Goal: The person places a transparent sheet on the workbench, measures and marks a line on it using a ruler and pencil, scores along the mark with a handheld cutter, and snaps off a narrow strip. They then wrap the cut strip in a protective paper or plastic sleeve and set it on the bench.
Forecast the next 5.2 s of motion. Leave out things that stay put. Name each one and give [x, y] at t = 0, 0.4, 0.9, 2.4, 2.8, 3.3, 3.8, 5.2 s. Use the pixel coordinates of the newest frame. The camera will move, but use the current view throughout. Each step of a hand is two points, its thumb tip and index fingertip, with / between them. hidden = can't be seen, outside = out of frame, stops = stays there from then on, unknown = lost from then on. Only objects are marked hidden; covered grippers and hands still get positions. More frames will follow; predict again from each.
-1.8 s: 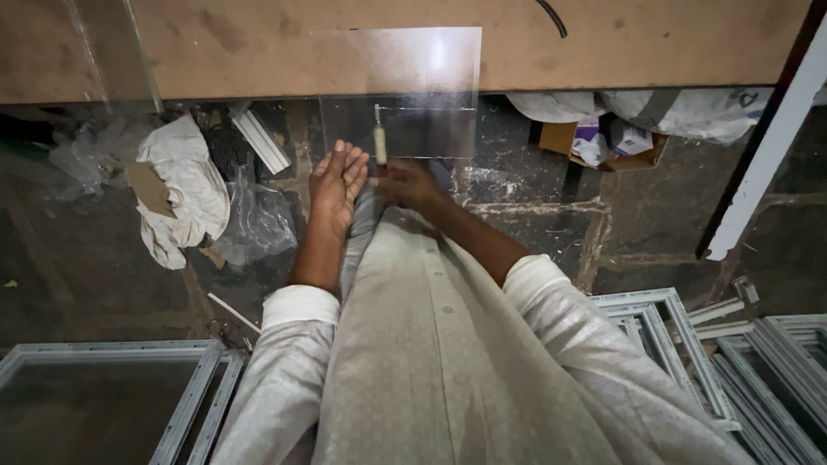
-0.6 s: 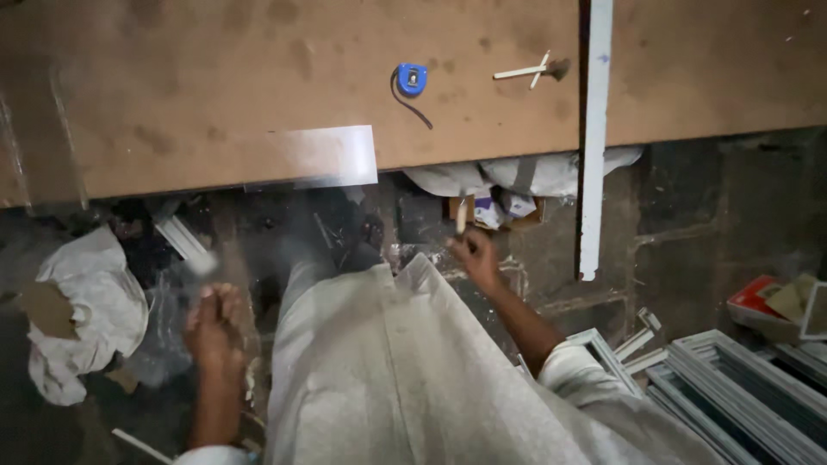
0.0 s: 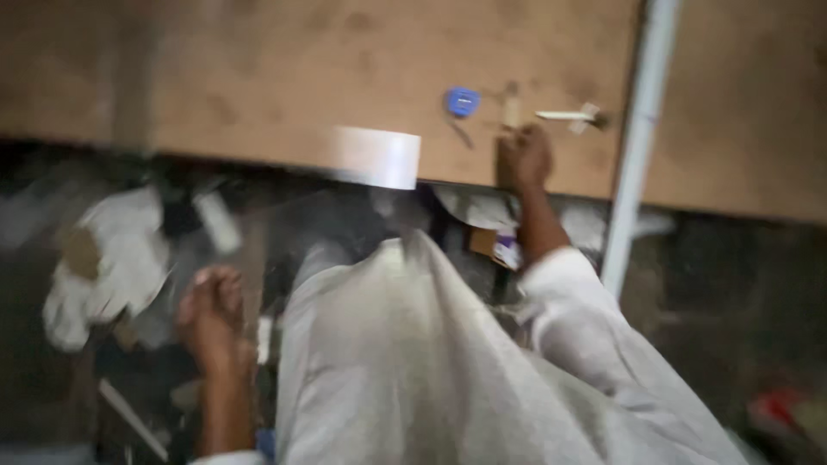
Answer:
wide transparent glass sheet: [329, 200] [352, 164] [335, 158] [346, 173] [345, 171] [350, 177] [347, 174] [348, 150]
single narrow glass strip: hidden [273, 210] [282, 182] hidden hidden hidden hidden hidden
stack of narrow glass strips: [129, 80] [129, 80] [129, 80] [155, 97] [156, 97] [158, 97] [154, 94] [200, 7]
left hand: [199, 274]/[215, 274] [221, 248]/[232, 241] [210, 224]/[222, 213] [160, 180]/[166, 179] [160, 178]/[167, 178] [164, 174]/[166, 174] [160, 161]/[167, 163] outside
right hand: [501, 137]/[519, 132] [411, 180]/[379, 186] [370, 155]/[362, 158] [318, 222]/[314, 227] [317, 227]/[313, 231] [319, 230]/[315, 234] [310, 214]/[308, 218] [280, 126]/[306, 85]

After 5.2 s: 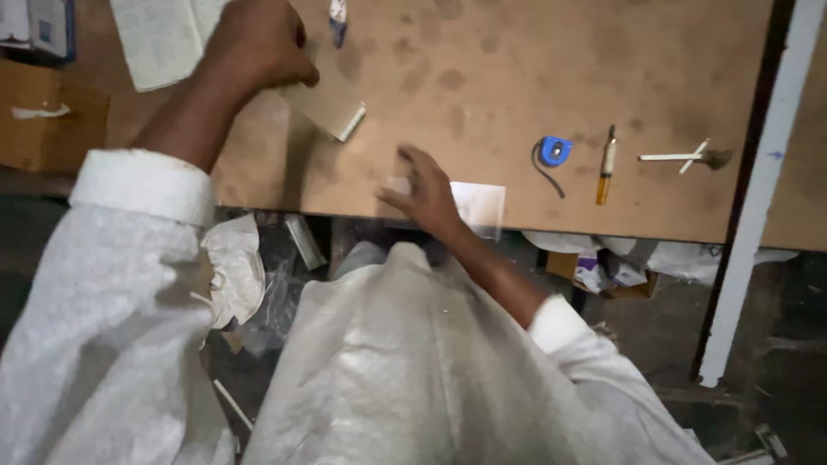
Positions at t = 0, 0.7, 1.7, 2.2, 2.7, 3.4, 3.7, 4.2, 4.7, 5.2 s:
stack of narrow glass strips: [317, 98] [425, 109] [430, 117] [434, 112] [429, 117] [435, 114] [446, 108] [469, 98] [490, 119] [450, 152]
left hand: [310, 85]/[296, 57] [421, 113]/[415, 94] [422, 128]/[418, 108] [417, 143]/[450, 61] [435, 102]/[441, 92] [454, 90]/[461, 77] [353, 154]/[364, 84] [366, 218]/[359, 174] [414, 183]/[391, 132] [404, 179]/[395, 162]
right hand: [382, 193]/[404, 150] [399, 134]/[431, 89] [415, 122]/[437, 92] [413, 131]/[440, 92] [383, 121]/[435, 66] [395, 117]/[441, 81] [420, 121]/[454, 92] [441, 110]/[475, 76] [504, 97]/[511, 102] [485, 128]/[469, 139]

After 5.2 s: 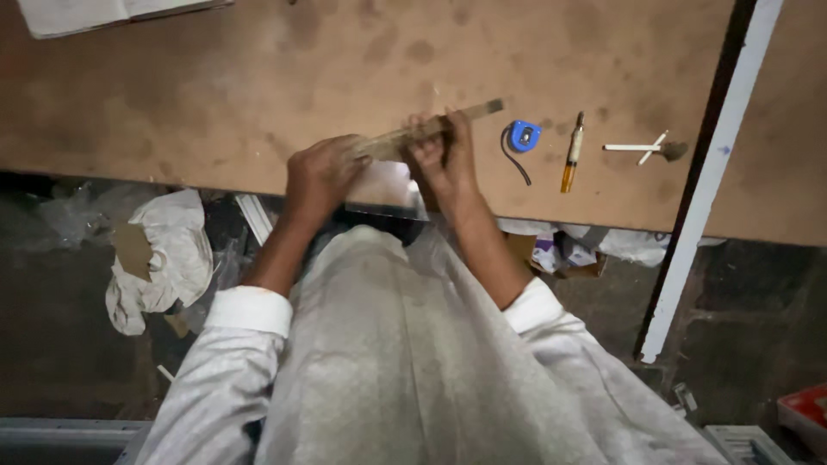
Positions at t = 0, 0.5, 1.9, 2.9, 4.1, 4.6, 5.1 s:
stack of narrow glass strips: [416, 132] [399, 131] [384, 126] [381, 125] [382, 126] [359, 112] [359, 120]
left hand: [367, 160]/[357, 141] [349, 157]/[342, 135] [326, 137]/[305, 115] [321, 136]/[306, 110] [319, 143]/[314, 124] [284, 126]/[280, 107] [298, 129]/[292, 110]
right hand: [453, 108]/[436, 118] [430, 109]/[406, 118] [439, 137]/[454, 114] [444, 129]/[450, 103] [445, 130]/[445, 115] [430, 121]/[432, 106] [423, 126]/[428, 112]

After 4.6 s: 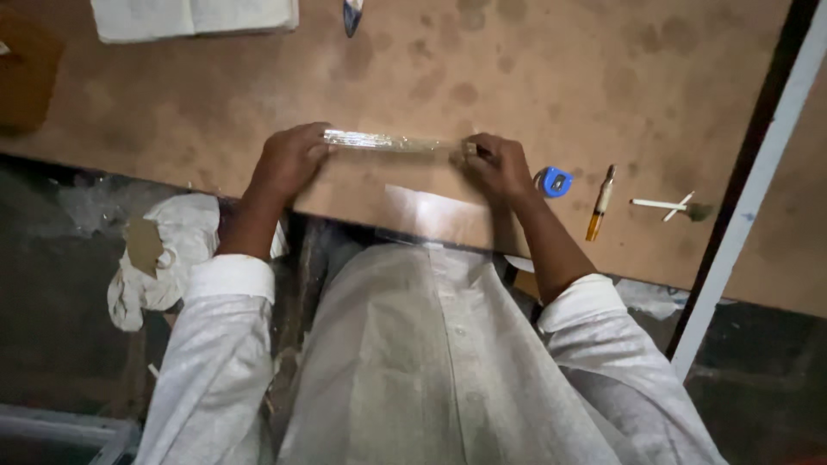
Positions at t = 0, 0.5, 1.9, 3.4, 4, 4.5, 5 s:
stack of narrow glass strips: [401, 143] [399, 151] [447, 132] [458, 132] hidden hidden [382, 139]
left hand: [328, 150]/[326, 131] [340, 153]/[336, 134] [434, 122]/[439, 115] [452, 144]/[434, 107] [493, 139]/[488, 134] [473, 119]/[473, 113] [333, 145]/[343, 118]
right hand: [466, 159]/[469, 146] [459, 163]/[465, 151] [439, 146]/[445, 138] [456, 145]/[460, 134] [463, 118]/[449, 106] [454, 96]/[477, 80] [457, 161]/[475, 142]

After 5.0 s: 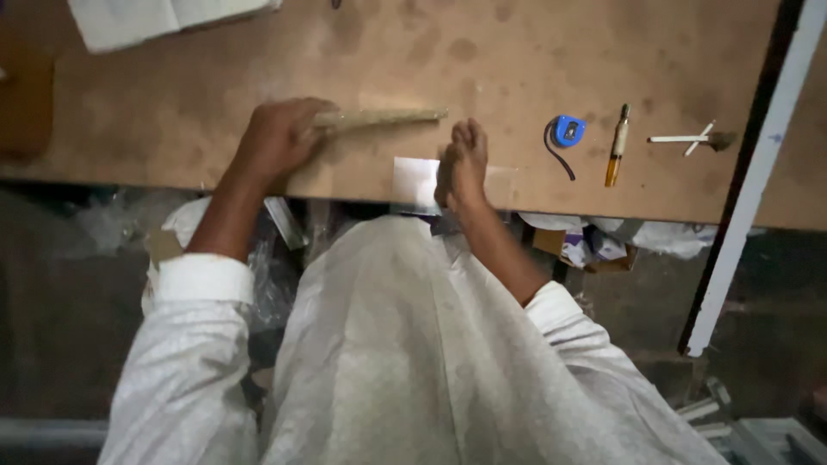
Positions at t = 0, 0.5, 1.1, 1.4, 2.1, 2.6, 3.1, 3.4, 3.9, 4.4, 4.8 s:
stack of narrow glass strips: [375, 120] [366, 131] [376, 135] [368, 131] [362, 131] [365, 125] [374, 127] [385, 125] [397, 120] [412, 127] [413, 127]
left hand: [328, 133]/[333, 104] [316, 145]/[315, 126] [317, 155]/[303, 118] [306, 146]/[292, 118] [304, 145]/[286, 117] [303, 143]/[293, 121] [313, 131]/[314, 128] [326, 137]/[321, 141] [338, 141]/[326, 123] [362, 154]/[351, 107] [383, 146]/[376, 140]
right hand: [454, 132]/[470, 109] [436, 134]/[442, 107] [443, 140]/[451, 115] [438, 132]/[445, 113] [425, 127]/[439, 107] [433, 125]/[437, 110] [440, 115]/[454, 117] [443, 108]/[459, 110] [458, 115]/[463, 100] [459, 122]/[460, 110] [670, 80]/[671, 62]

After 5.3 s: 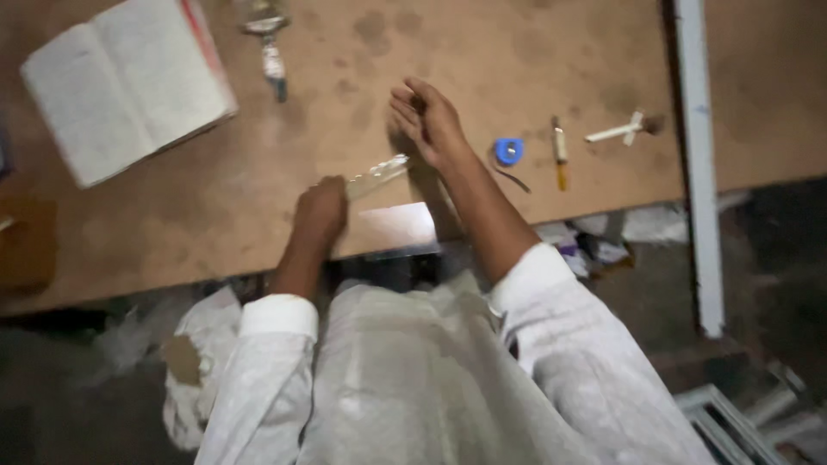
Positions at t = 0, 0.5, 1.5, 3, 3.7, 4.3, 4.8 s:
stack of narrow glass strips: [370, 178] [373, 166] [269, 225] [275, 202] [275, 202] [270, 195] [272, 188]
left hand: [338, 195]/[342, 193] [341, 179]/[345, 171] [275, 238]/[273, 247] [253, 214]/[238, 183] [253, 220]/[251, 194] [255, 214]/[253, 195] [257, 198]/[265, 178]
right hand: [420, 81]/[406, 82] [596, 168]/[583, 168] [315, 238]/[317, 226] [283, 213]/[293, 189] [318, 195]/[325, 153] [316, 216]/[330, 167] [286, 206]/[298, 203]

